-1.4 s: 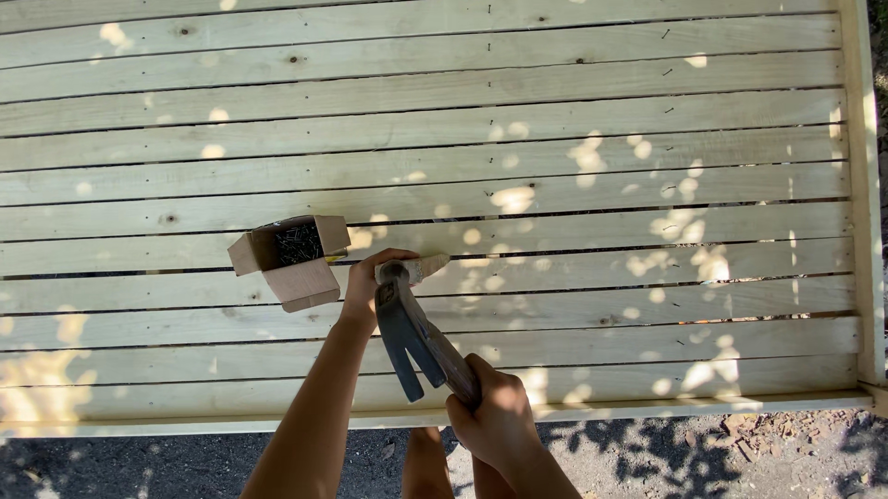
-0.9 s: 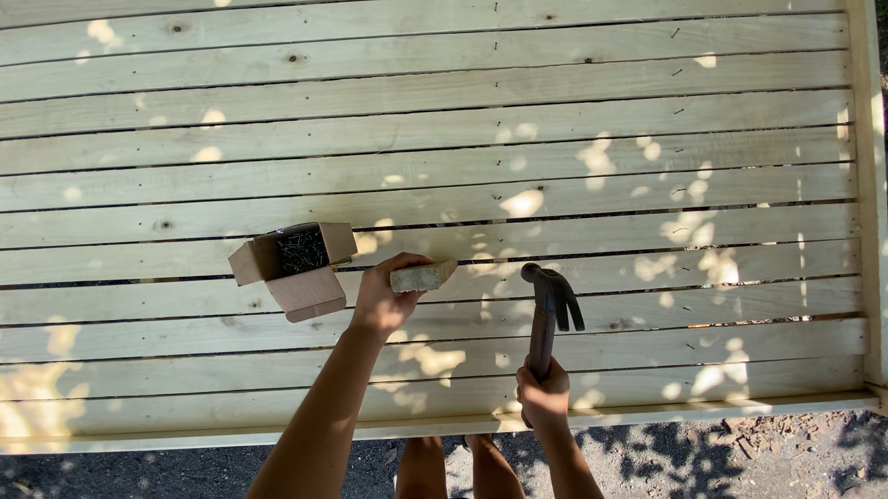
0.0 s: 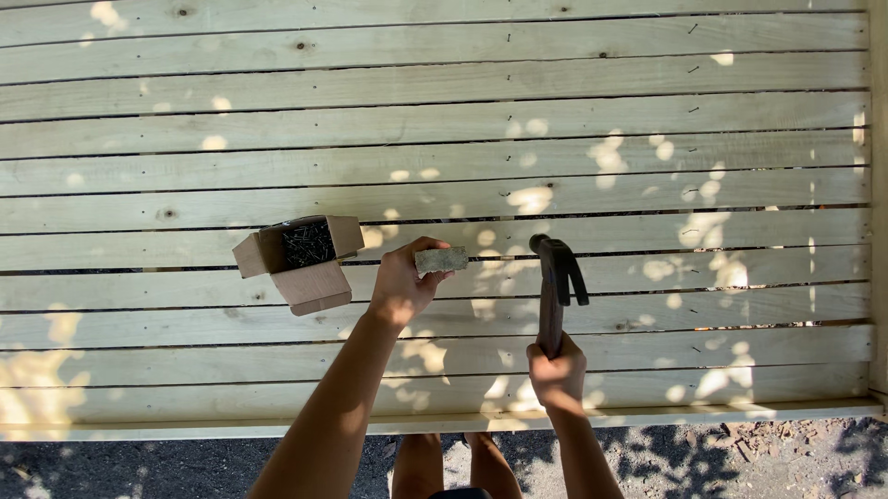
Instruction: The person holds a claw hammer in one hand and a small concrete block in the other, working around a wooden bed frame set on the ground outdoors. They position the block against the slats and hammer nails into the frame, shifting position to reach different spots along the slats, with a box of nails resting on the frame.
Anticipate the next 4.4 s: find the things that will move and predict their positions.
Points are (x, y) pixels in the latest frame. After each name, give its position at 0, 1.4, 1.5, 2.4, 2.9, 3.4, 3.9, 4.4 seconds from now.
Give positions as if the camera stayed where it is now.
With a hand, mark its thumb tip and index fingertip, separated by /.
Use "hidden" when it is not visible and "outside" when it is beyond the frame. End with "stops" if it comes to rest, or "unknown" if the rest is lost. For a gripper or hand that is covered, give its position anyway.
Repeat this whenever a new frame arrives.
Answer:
claw hammer: (552, 302) (541, 343) (542, 336) (436, 307) (424, 320) (470, 327) (538, 299) (549, 309)
wedge-shaped block: (441, 259) (436, 237) (433, 236) (442, 243) (435, 247) (436, 243) (438, 240) (439, 221)
left hand: (444, 269)/(449, 251) (445, 243)/(448, 221) (442, 245)/(442, 223) (431, 254)/(437, 229) (430, 255)/(436, 230) (439, 250)/(443, 228) (445, 250)/(448, 226) (451, 237)/(445, 215)
right hand: (537, 349)/(539, 351) (523, 374)/(526, 380) (526, 379)/(530, 382) (452, 372)/(458, 367) (436, 390)/(447, 381) (476, 382)/(480, 383) (522, 341)/(523, 343) (527, 347)/(528, 349)

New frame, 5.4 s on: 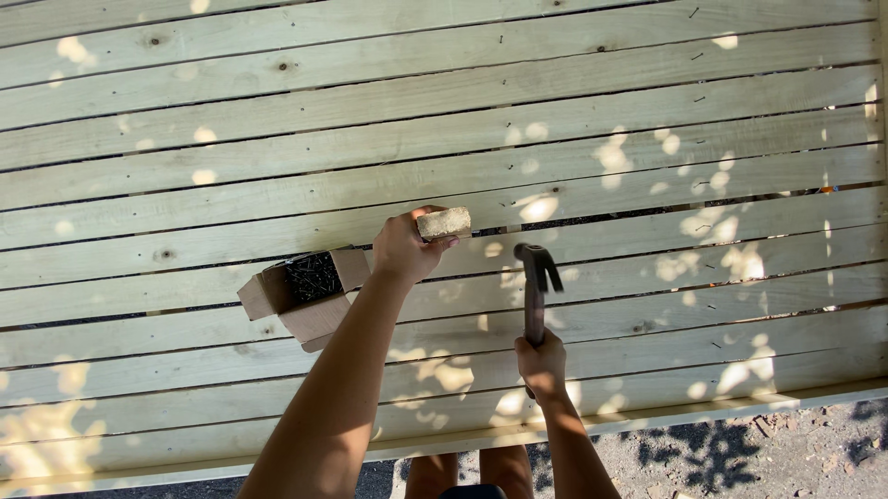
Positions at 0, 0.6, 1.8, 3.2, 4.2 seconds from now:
claw hammer: (534, 305) (528, 305) (550, 299) (442, 234) (430, 261)
wedge-shaped block: (444, 223) (446, 228) (417, 199) (437, 189) (431, 201)
left hand: (457, 241)/(448, 218) (459, 241)/(450, 218) (426, 210)/(424, 183) (433, 210)/(413, 189) (434, 221)/(431, 200)
right hand: (525, 326)/(532, 321) (518, 337)/(520, 347) (533, 334)/(536, 336) (468, 305)/(476, 294) (466, 318)/(472, 306)

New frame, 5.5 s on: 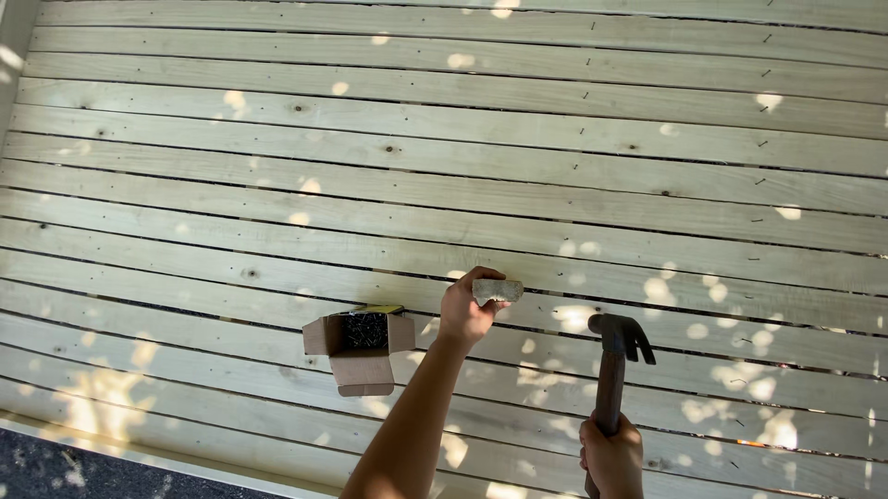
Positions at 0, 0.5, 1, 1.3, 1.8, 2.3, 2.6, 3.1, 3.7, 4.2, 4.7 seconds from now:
claw hammer: (610, 385) (600, 394) (584, 403) (583, 404) (597, 407) (597, 407) (584, 379) (544, 329) (590, 371) (578, 362) (568, 356)
right hand: (586, 422)/(587, 422) (569, 420)/(574, 422) (558, 431)/(565, 432) (558, 430)/(566, 431) (574, 434)/(576, 435) (572, 435)/(580, 438) (567, 416)/(572, 416) (560, 390)/(563, 385) (577, 404)/(578, 408) (564, 393)/(566, 400) (557, 392)/(560, 397)

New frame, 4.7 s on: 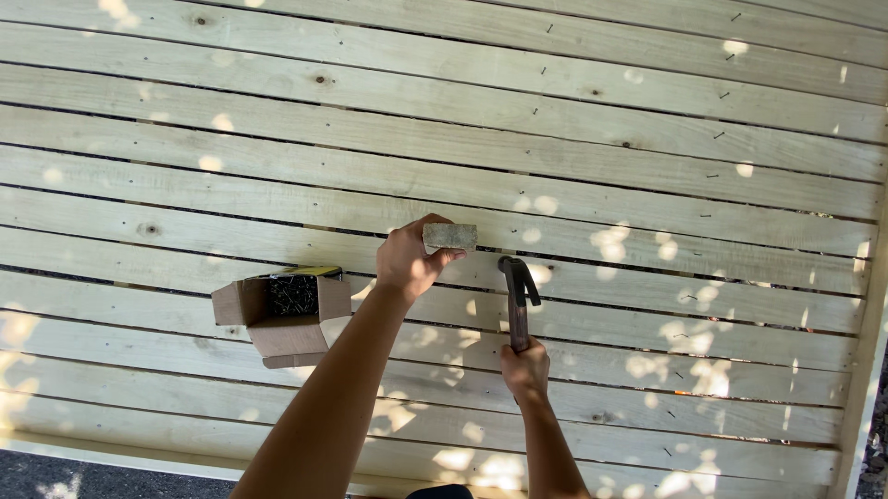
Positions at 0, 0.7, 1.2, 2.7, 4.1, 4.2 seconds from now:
claw hammer: (518, 313) (561, 341) (559, 338) (435, 268) (599, 235) (640, 251)
wedge-shaped block: (450, 237) (482, 270) (295, 89) (442, 205) (438, 183) (436, 183)
left hand: (465, 254)/(449, 230) (469, 272)/(470, 248) (307, 115)/(290, 84) (434, 219)/(434, 199) (449, 199)/(440, 176) (448, 199)/(439, 176)
right hand: (506, 349)/(509, 354) (540, 372)/(545, 380) (540, 366)/(545, 376) (447, 328)/(451, 317) (562, 280)/(565, 280) (571, 284)/(578, 283)

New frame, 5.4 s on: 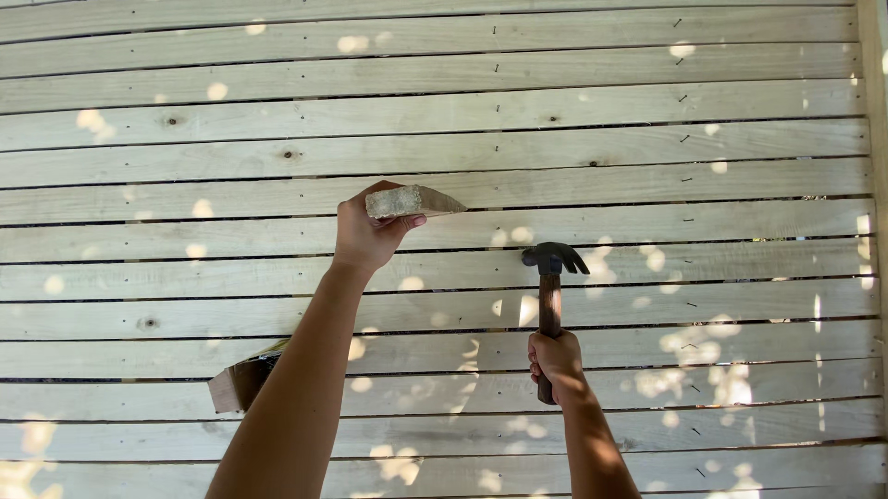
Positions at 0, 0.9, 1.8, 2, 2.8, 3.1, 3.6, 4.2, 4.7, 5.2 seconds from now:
claw hammer: (549, 310) (420, 297) (520, 273) (554, 216) (557, 289) (560, 288) (558, 288) (562, 197) (522, 148) (585, 174)
wedge-shaped block: (412, 202) (420, 214) (421, 201) (423, 195) (419, 217) (399, 19) (414, 146) (428, 152) (439, 146) (446, 148)
left hand: (427, 220)/(417, 202) (414, 218)/(415, 206) (437, 213)/(424, 198) (438, 212)/(424, 193) (433, 223)/(425, 204) (406, 47)/(384, 14) (425, 161)/(408, 141) (438, 167)/(420, 147) (445, 166)/(429, 141) (450, 164)/(436, 142)
right hand: (533, 344)/(536, 351) (451, 350)/(451, 342) (515, 296)/(521, 297) (532, 265)/(536, 270) (541, 325)/(544, 328) (543, 321)/(548, 325) (543, 323)/(547, 330) (549, 255)/(553, 257) (529, 232)/(538, 236) (567, 240)/(567, 236)

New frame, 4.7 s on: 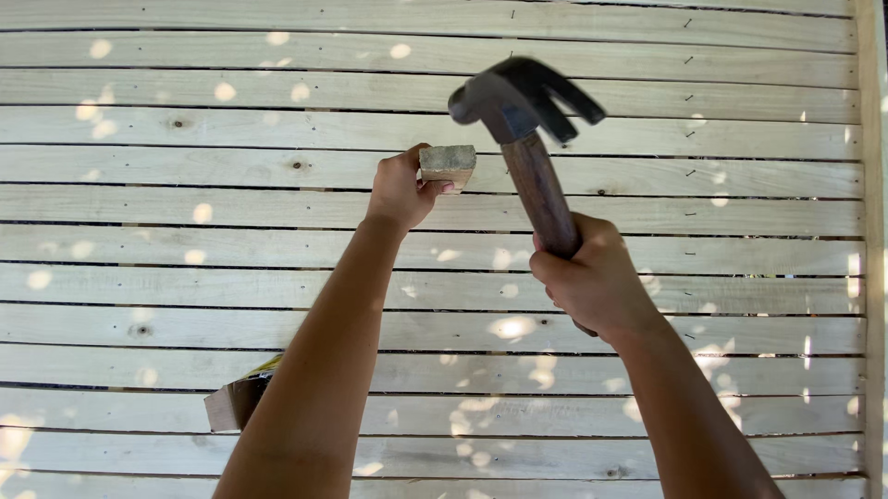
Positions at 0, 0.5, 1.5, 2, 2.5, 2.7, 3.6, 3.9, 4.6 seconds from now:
claw hammer: (537, 183) (594, 209) (567, 263) (585, 266) (591, 230) (544, 223) (543, 265) (532, 252) (532, 253)
wedge-shaped block: (447, 166) (454, 170) (454, 173) (455, 169) (455, 170) (453, 171) (506, 202) (406, 30) (424, 117)
left hand: (451, 187)/(438, 161) (457, 186)/(445, 163) (458, 193)/(443, 170) (457, 193)/(442, 166) (456, 191)/(442, 166) (452, 188)/(438, 163) (481, 207)/(479, 194) (380, 2)/outside (434, 131)/(422, 109)
right hand: (539, 266)/(547, 271) (573, 273)/(573, 269) (545, 307)/(547, 306) (548, 294)/(551, 293) (548, 267)/(551, 270) (530, 262)/(534, 265) (526, 297)/(531, 303) (514, 285)/(518, 291) (517, 287)/(520, 296)

